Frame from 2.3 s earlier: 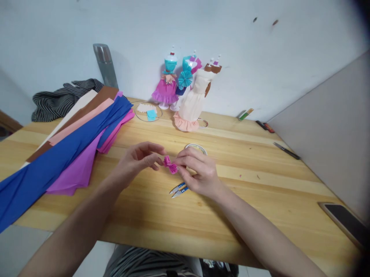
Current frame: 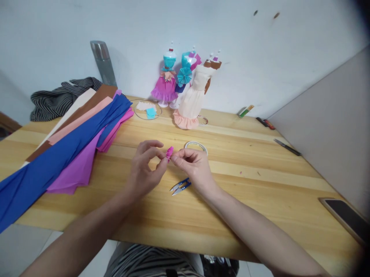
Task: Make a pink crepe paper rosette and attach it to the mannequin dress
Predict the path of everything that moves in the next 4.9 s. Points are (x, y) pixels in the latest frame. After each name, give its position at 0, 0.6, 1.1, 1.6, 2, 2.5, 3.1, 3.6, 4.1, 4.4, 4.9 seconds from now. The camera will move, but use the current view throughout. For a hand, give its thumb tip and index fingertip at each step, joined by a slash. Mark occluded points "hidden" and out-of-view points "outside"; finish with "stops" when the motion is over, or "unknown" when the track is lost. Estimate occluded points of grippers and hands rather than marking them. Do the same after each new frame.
pink crepe paper rosette: (169, 154) (170, 154) (170, 155) (168, 156) (169, 155) (167, 159) (175, 155) (174, 158) (166, 158) (169, 162) (170, 161)
left hand: (164, 157)/(164, 162) (165, 160)/(165, 159) (162, 160)/(164, 163) (165, 159)/(166, 162) (167, 158)/(163, 162) (168, 160)/(163, 162) (160, 151)/(163, 152) (165, 161)/(171, 156) (164, 162)/(165, 163) (164, 165)/(166, 167) (168, 163)/(166, 167)
right hand: (170, 157)/(171, 162) (171, 156)/(172, 161) (171, 156)/(172, 161) (170, 157)/(171, 162) (169, 158)/(171, 163) (169, 159)/(171, 164) (175, 156)/(177, 157) (173, 160)/(175, 160) (167, 161)/(170, 166) (168, 162)/(172, 168) (169, 156)/(178, 173)

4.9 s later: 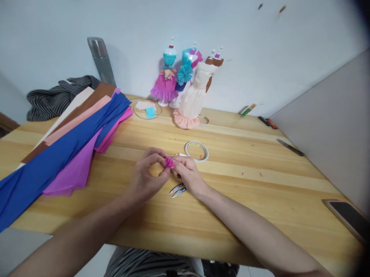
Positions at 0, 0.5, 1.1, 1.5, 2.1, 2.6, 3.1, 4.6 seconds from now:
pink crepe paper rosette: (169, 163) (166, 159) (163, 158) (164, 163) (160, 172) (168, 158) (171, 158) (167, 159)
left hand: (167, 165)/(166, 170) (169, 165)/(164, 167) (161, 161)/(162, 165) (166, 165)/(163, 167) (161, 164)/(160, 174) (166, 162)/(167, 162) (166, 163)/(170, 164) (171, 163)/(168, 163)
right hand: (169, 158)/(178, 175) (169, 162)/(170, 165) (170, 160)/(167, 155) (168, 160)/(170, 164) (160, 172)/(167, 175) (173, 156)/(171, 158) (166, 160)/(172, 165) (172, 157)/(171, 164)

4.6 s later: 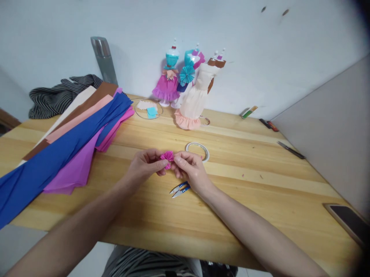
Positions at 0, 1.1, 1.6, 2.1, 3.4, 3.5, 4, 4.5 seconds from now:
right hand: (173, 157)/(171, 164) (170, 161)/(174, 162) (170, 164)/(173, 165) (172, 161)/(174, 163) (171, 158)/(173, 161) (170, 159)/(173, 162) (168, 160)/(173, 163) (170, 158)/(172, 160)

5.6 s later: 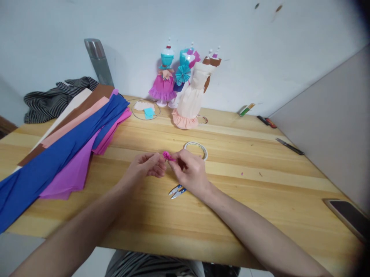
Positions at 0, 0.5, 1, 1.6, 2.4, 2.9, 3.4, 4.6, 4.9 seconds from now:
pink crepe paper rosette: (168, 156) (163, 162) (165, 162) (164, 162) (166, 165) stops
left hand: (163, 153)/(164, 162) (168, 160)/(168, 163) (170, 164)/(168, 163) (171, 166)/(169, 163) (172, 171)/(171, 172) (172, 169)/(167, 165) (170, 165)/(168, 165) (164, 155)/(168, 163) (167, 160)/(166, 163)

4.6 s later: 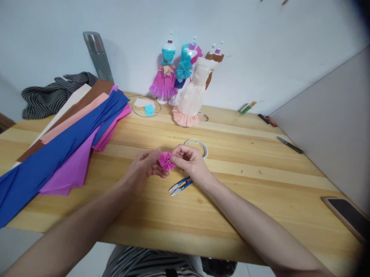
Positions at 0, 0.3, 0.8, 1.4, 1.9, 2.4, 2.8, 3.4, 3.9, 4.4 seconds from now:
pink crepe paper rosette: (166, 161) (167, 162) (161, 154) (162, 154) (162, 154) (161, 153) (163, 155) (164, 158) stops
left hand: (165, 152)/(169, 161) (168, 157)/(167, 160) (163, 152)/(163, 152) (164, 152)/(164, 153) (163, 153)/(163, 152) (163, 154)/(161, 150) (165, 155)/(163, 153) (175, 164)/(171, 161) (174, 165)/(170, 163) (174, 166)/(169, 163)
right hand: (166, 158)/(172, 160) (171, 153)/(172, 157) (171, 159)/(165, 159) (170, 161)/(161, 154) (170, 163)/(161, 156) (169, 163)/(157, 156) (170, 156)/(167, 147) (168, 156)/(174, 160) stops

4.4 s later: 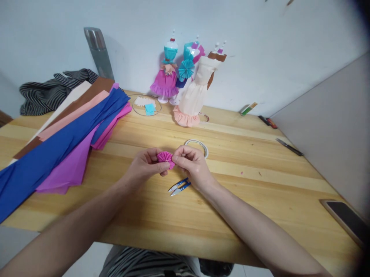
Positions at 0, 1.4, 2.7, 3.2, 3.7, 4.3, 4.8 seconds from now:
pink crepe paper rosette: (166, 159) (165, 158) (166, 157) (160, 154) (160, 158) (169, 156) (166, 155)
left hand: (175, 165)/(169, 163) (172, 162)/(169, 160) (172, 161)/(171, 157) (167, 154)/(168, 154) (165, 159)/(172, 151) (167, 156)/(169, 150) (169, 155)/(166, 155)
right hand: (171, 156)/(175, 161) (169, 157)/(171, 157) (173, 153)/(174, 156) (170, 153)/(173, 162) (167, 157)/(170, 164) (168, 156)/(172, 161) (167, 157)/(167, 158)

